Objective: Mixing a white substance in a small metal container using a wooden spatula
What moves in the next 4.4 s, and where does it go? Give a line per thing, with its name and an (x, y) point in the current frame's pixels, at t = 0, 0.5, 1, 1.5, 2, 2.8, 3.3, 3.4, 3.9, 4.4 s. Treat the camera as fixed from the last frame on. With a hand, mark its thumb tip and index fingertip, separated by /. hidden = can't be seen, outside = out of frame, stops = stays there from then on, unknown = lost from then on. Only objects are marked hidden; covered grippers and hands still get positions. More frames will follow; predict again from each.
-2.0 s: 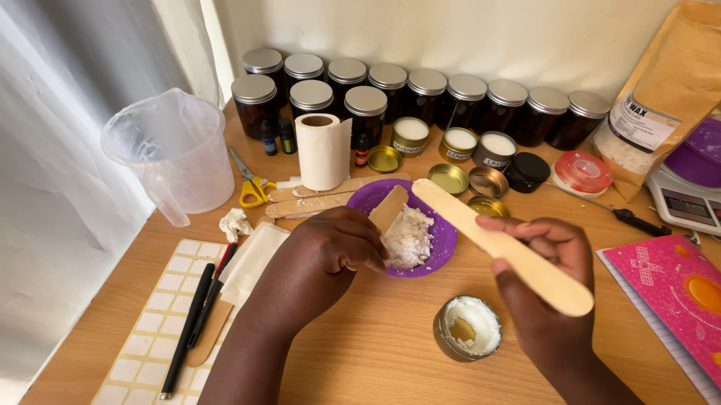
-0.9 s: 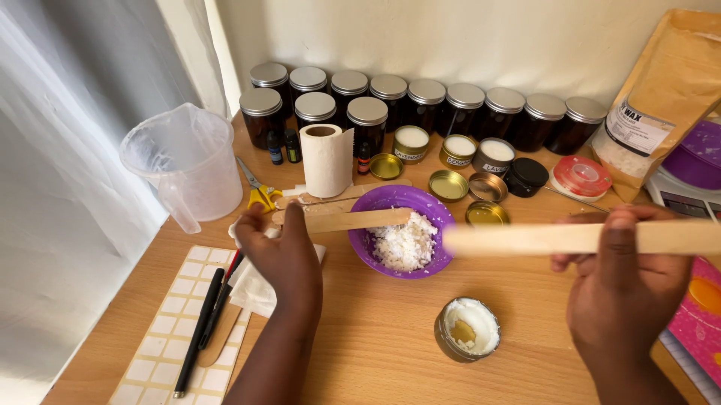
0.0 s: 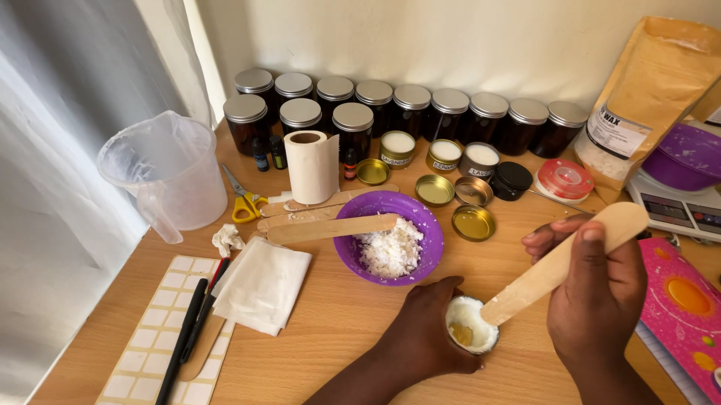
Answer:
pale wooden spatula: (563, 264) (579, 262) (578, 279) (570, 292) (535, 298) (522, 280) (557, 300) (550, 306) (531, 299) (524, 274)
left hand: (482, 372)/(460, 279) (488, 376)/(474, 306) (485, 371)/(472, 308) (487, 377)/(470, 312) (484, 376)/(469, 312) (484, 377)/(471, 311) (485, 384)/(478, 301) (483, 375)/(479, 310) (481, 376)/(476, 325) (482, 374)/(476, 319)
right hand: (595, 228)/(562, 229) (613, 227)/(602, 212) (658, 258)/(606, 251) (631, 291)/(607, 281) (573, 292)/(550, 282) (574, 254)/(530, 266) (617, 292)/(570, 294) (599, 304)/(566, 300) (566, 294)/(544, 296) (565, 241)/(531, 258)

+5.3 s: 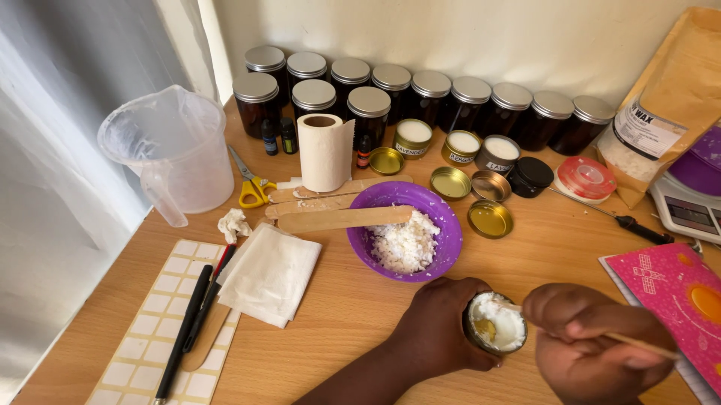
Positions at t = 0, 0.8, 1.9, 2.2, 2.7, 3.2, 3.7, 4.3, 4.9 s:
pale wooden spatula: (582, 330) (559, 269) (579, 332) (537, 332) (562, 269) (582, 341) (550, 311) (604, 273) (535, 354)
left hand: (497, 366)/(492, 303) (496, 371)/(493, 310) (496, 365)/(491, 307) (489, 365)/(490, 307) (498, 367)/(494, 306) (501, 367)/(493, 302) (496, 367)/(489, 307) (506, 383)/(497, 285) (492, 365)/(489, 311)
right hand: (641, 354)/(582, 327) (624, 239)/(567, 255) (623, 358)/(568, 334) (548, 349)/(535, 335) (631, 235)/(577, 250) (639, 375)/(571, 346) (582, 324)/(538, 311) (709, 251)/(629, 264) (534, 378)/(527, 362)

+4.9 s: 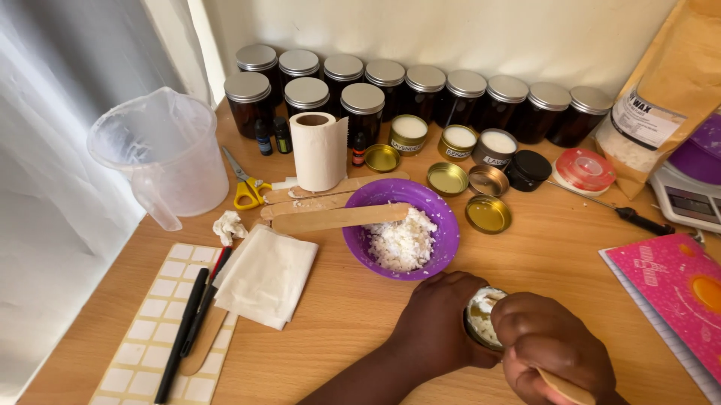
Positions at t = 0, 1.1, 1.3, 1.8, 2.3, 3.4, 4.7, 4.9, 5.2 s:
pale wooden spatula: (532, 351) (611, 317) (597, 316) (535, 332) (574, 286) (527, 352) (547, 286) (557, 272) (561, 258)
small metal tin of white wax: (492, 320) (493, 312) (492, 311) (491, 318) (493, 312) (490, 315) (491, 311) (487, 304) (485, 304)
left hand: (490, 361)/(487, 307) (498, 365)/(488, 282) (498, 356)/(487, 288) (491, 359)/(487, 307) (492, 350)/(477, 255) (485, 357)/(485, 306) (507, 358)/(477, 276) (498, 342)/(486, 276) (490, 342)/(489, 278)
right hand: (530, 375)/(524, 359) (712, 355)/(632, 317) (681, 345)/(604, 315) (553, 356)/(533, 336) (641, 276)/(583, 282) (513, 362)/(514, 352) (592, 272)/(539, 281) (613, 249)/(555, 262) (637, 219)/(572, 232)

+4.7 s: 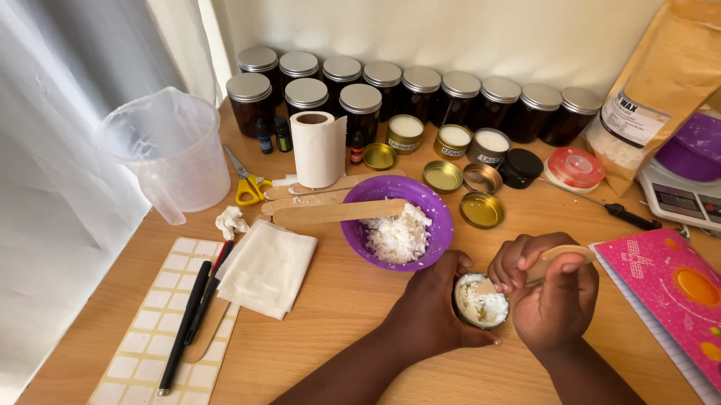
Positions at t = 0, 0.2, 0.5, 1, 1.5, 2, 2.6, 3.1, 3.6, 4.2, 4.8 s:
pale wooden spatula: (531, 273) (541, 260) (546, 250) (548, 248) (549, 252) (554, 260) (568, 286) (567, 279) (545, 279) (568, 283) (518, 326)
left hand: (496, 346)/(468, 269) (487, 331)/(477, 269) (480, 332)/(480, 271) (490, 338)/(474, 257) (492, 336)/(475, 271) (491, 333)/(473, 272) (490, 337)/(479, 273) (491, 344)/(485, 278) (488, 346)/(487, 290) (480, 344)/(480, 259) (478, 345)/(483, 297)
right hand: (571, 258)/(524, 270) (591, 237)/(540, 252) (616, 211)/(556, 225) (591, 210)/(555, 223) (590, 218)/(554, 233) (609, 222)/(566, 243) (635, 301)/(591, 271) (637, 270)/(602, 271) (605, 284)/(552, 275) (648, 287)/(577, 283) (563, 373)/(506, 334)

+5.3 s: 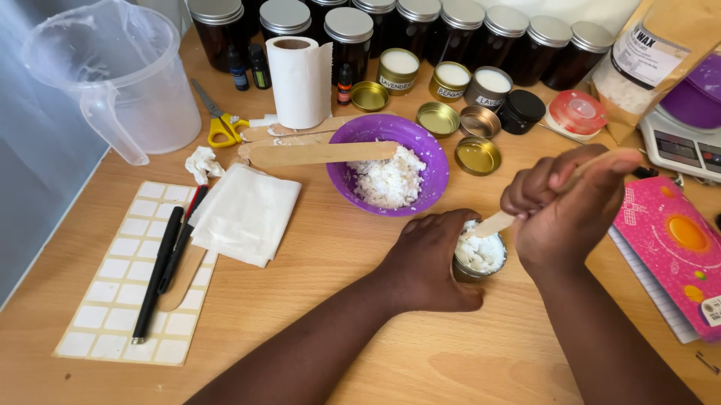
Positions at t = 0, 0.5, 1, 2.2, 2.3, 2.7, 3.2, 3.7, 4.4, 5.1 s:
pale wooden spatula: (552, 195) (573, 239) (552, 195) (537, 262) (537, 251) (550, 196) (580, 219) (584, 261) (517, 268) (545, 211)
left hand: (476, 297)/(477, 222) (475, 289)/(474, 221) (474, 286)/(479, 226) (472, 287)/(480, 236) (472, 284)/(479, 237) (473, 287)/(481, 226) (459, 281)/(468, 211) (476, 283)/(472, 226) (468, 294)/(474, 241) (479, 309)/(469, 212)
right hand: (635, 166)/(561, 185) (680, 269)/(577, 244) (643, 166)/(564, 187) (587, 295)/(519, 261) (587, 278)/(522, 250) (629, 170)/(554, 186) (688, 209)/(588, 224) (666, 300)/(577, 265) (558, 303)/(503, 270) (623, 193)/(546, 210)

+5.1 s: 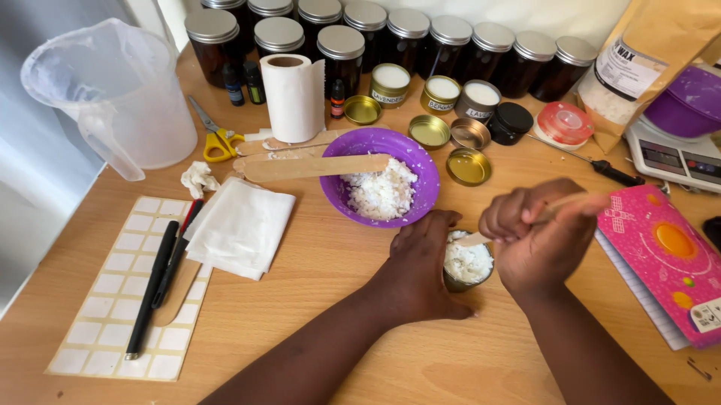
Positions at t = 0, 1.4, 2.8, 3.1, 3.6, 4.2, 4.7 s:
pale wooden spatula: (530, 222) (495, 287) (573, 256) (574, 257) (557, 261) (572, 249) (498, 298)
left hand: (472, 318)/(460, 222) (465, 298)/(454, 262) (466, 301)/(461, 238) (471, 311)/(460, 227) (460, 300)/(466, 241) (461, 299)/(467, 247) (465, 301)/(466, 255)
right hand: (600, 204)/(531, 220) (520, 329)/(481, 286) (658, 279)/(587, 252) (656, 283)/(585, 257) (631, 306)/(579, 270) (652, 265)/(588, 250) (524, 348)/(488, 299)

